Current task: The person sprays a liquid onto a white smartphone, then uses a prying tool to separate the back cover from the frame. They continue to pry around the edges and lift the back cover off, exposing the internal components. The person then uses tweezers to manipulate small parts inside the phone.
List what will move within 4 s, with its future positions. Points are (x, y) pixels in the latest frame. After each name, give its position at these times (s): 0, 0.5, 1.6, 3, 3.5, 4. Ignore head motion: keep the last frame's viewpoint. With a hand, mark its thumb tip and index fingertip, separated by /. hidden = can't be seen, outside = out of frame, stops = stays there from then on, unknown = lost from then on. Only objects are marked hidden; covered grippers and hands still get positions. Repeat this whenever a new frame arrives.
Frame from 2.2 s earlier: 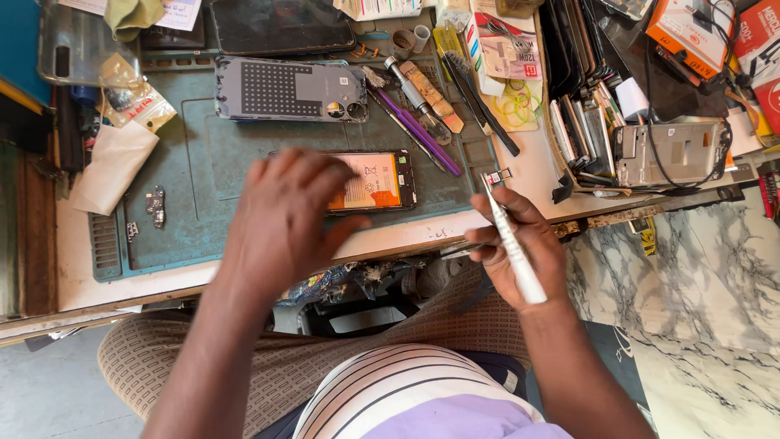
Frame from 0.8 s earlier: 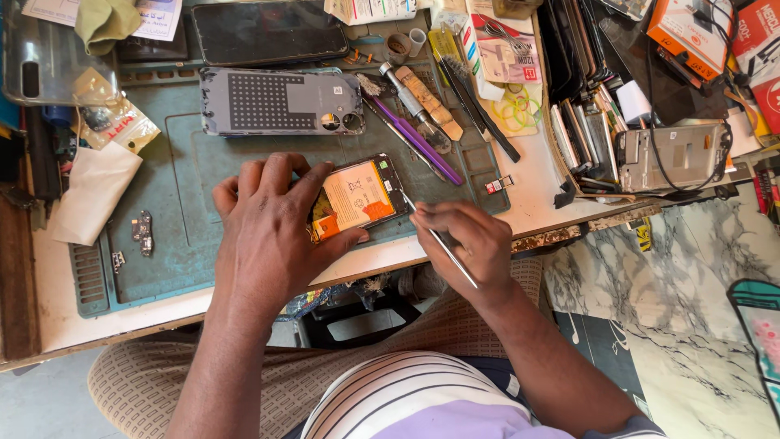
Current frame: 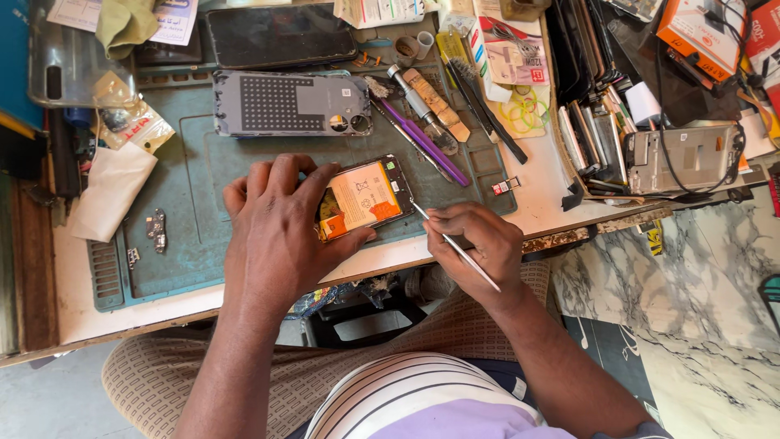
metal tweezers: (457, 248) (464, 244) (444, 225) (457, 216) (478, 236) (475, 205)
left hand: (369, 240)/(333, 167) (370, 241)/(334, 168) (368, 241)/(333, 166) (370, 241)/(335, 164) (419, 243)/(397, 242) (431, 313)/(388, 288)
right hand: (428, 224)/(441, 225) (432, 224)/(442, 223) (416, 203)/(423, 200) (424, 199)/(433, 192) (442, 243)/(450, 235) (442, 195)/(446, 180)

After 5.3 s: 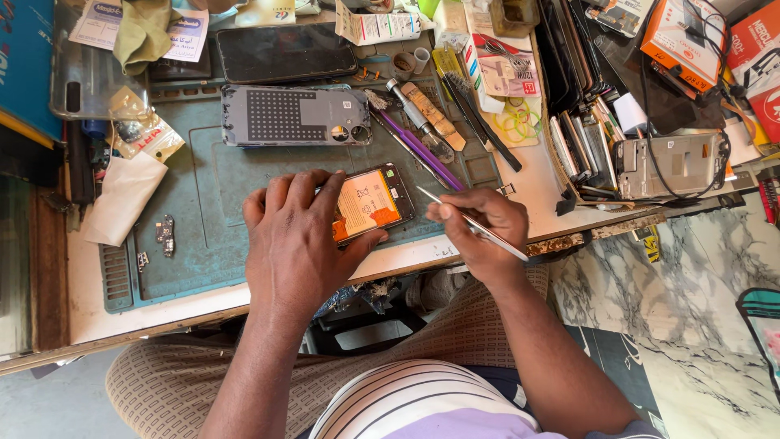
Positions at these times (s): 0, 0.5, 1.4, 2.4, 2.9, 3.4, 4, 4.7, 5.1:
metal tweezers: (475, 224) (453, 223) (492, 235) (448, 222) (447, 220) (440, 216) (446, 215) stops
left hand: (382, 239)/(333, 175) (383, 238)/(334, 173) (386, 239)/(339, 171) (379, 237)/(346, 188) stops
right hand: (434, 210)/(435, 202) (420, 209)/(423, 202) (459, 243)/(456, 236) (416, 205)/(420, 203) (414, 201)/(420, 201) (410, 197)/(416, 197) (416, 197)/(420, 200) stops

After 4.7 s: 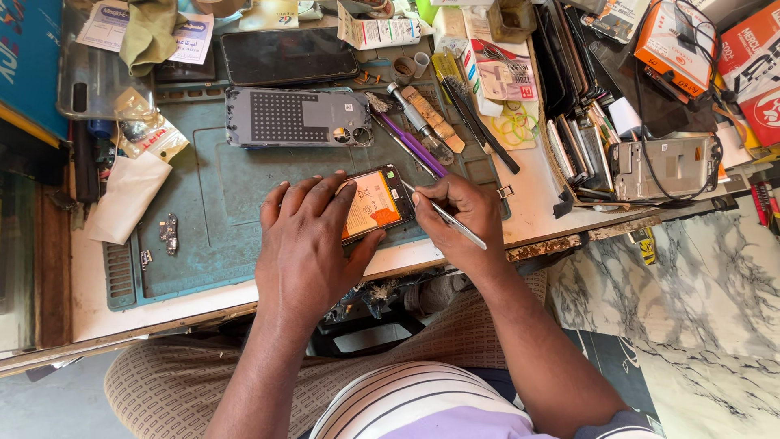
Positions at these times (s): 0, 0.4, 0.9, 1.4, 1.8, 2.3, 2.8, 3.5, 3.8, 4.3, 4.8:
opened smartphone with orange battery: (357, 207) (356, 207) (358, 206) (359, 207) (359, 207) (358, 208) (359, 208) (341, 210) (341, 210) (341, 210) (347, 208)
metal tweezers: (446, 217) (450, 218) (455, 225) (448, 219) (446, 223) (442, 219) (444, 215) (471, 207) (475, 205) (478, 204) (480, 201)
left hand: (377, 235)/(346, 184) (377, 235)/(346, 184) (379, 234)/(347, 183) (379, 234)/(347, 184) (379, 233)/(347, 183) (379, 235)/(347, 183) (379, 234)/(347, 183) (416, 233)/(380, 172) (417, 218)/(410, 196) (409, 192)/(401, 188) (458, 304)/(432, 297)
right hand: (416, 199)/(421, 201) (415, 198)/(423, 202) (418, 201)/(427, 204) (416, 200)/(424, 204) (416, 203)/(424, 206) (416, 203)/(423, 206) (416, 197)/(423, 200) (437, 187)/(441, 187) (442, 184)/(446, 184) (447, 184)/(449, 182) (450, 182)/(453, 169)

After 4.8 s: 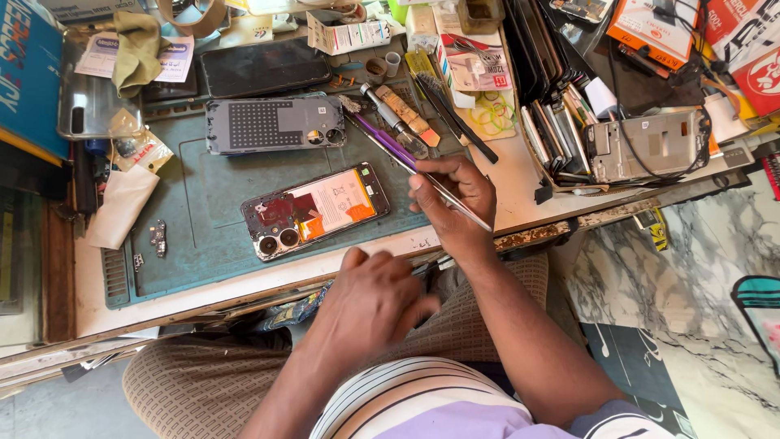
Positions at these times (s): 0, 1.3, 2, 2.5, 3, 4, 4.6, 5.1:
metal tweezers: (447, 198) (412, 223) (415, 223) (408, 222) (408, 221) (410, 220) (413, 218) (416, 209)
left hand: (426, 300)/(403, 294) (356, 248)/(313, 187) stops
right hand: (415, 181)/(419, 168) (390, 207)/(398, 203) (389, 207)/(398, 203) (387, 207)/(395, 201) (387, 206)/(392, 200) (382, 206)/(390, 202) (389, 202)/(395, 198) (388, 202)/(391, 194)

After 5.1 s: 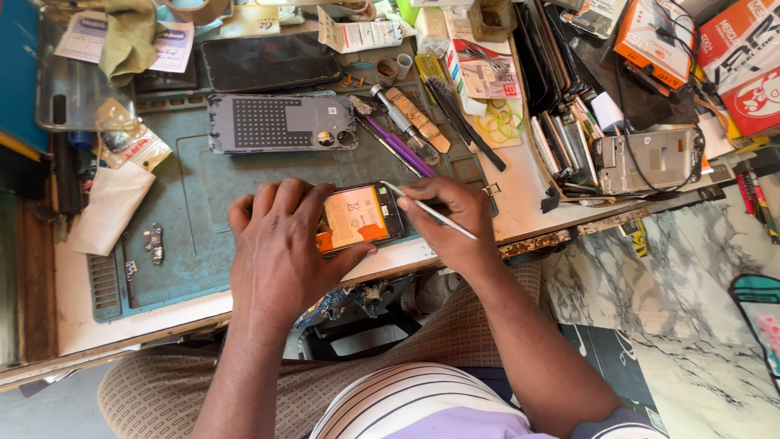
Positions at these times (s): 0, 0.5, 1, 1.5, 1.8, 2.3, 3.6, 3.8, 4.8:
metal tweezers: (431, 212) (432, 215) (435, 211) (439, 216) (435, 217) (434, 214) (439, 214) (438, 214) (447, 213)

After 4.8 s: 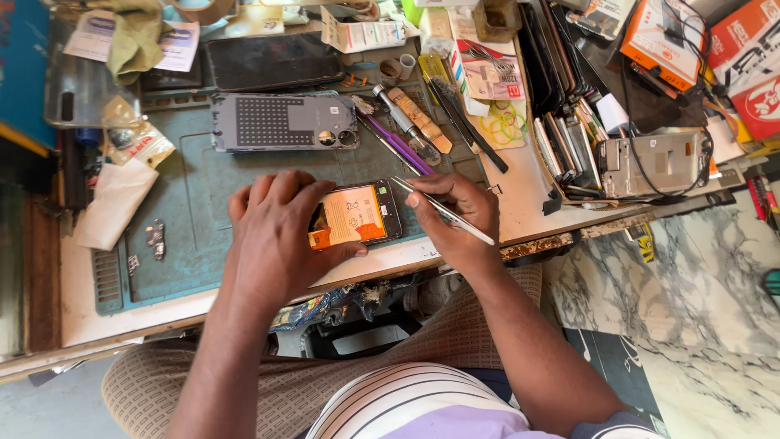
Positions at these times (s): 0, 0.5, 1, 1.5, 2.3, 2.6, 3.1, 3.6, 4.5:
opened smartphone with orange battery: (331, 218) (305, 213) (331, 225) (336, 231) stops
metal tweezers: (446, 213) (445, 212) (452, 213) (453, 243) (447, 248) (446, 251) (432, 266) (446, 253) (442, 253)
left hand: (364, 256)/(329, 186) (320, 257)/(313, 176) (327, 279)/(357, 188) (376, 298)/(344, 188) (377, 299)/(339, 199) stops
right hand: (411, 200)/(416, 189) (411, 202)/(414, 191) (418, 203)/(422, 192) (416, 235)/(424, 227) (413, 237)/(422, 234) (411, 241)/(421, 238) (403, 245)/(412, 242) (411, 241)/(421, 235) (409, 244)/(416, 236)

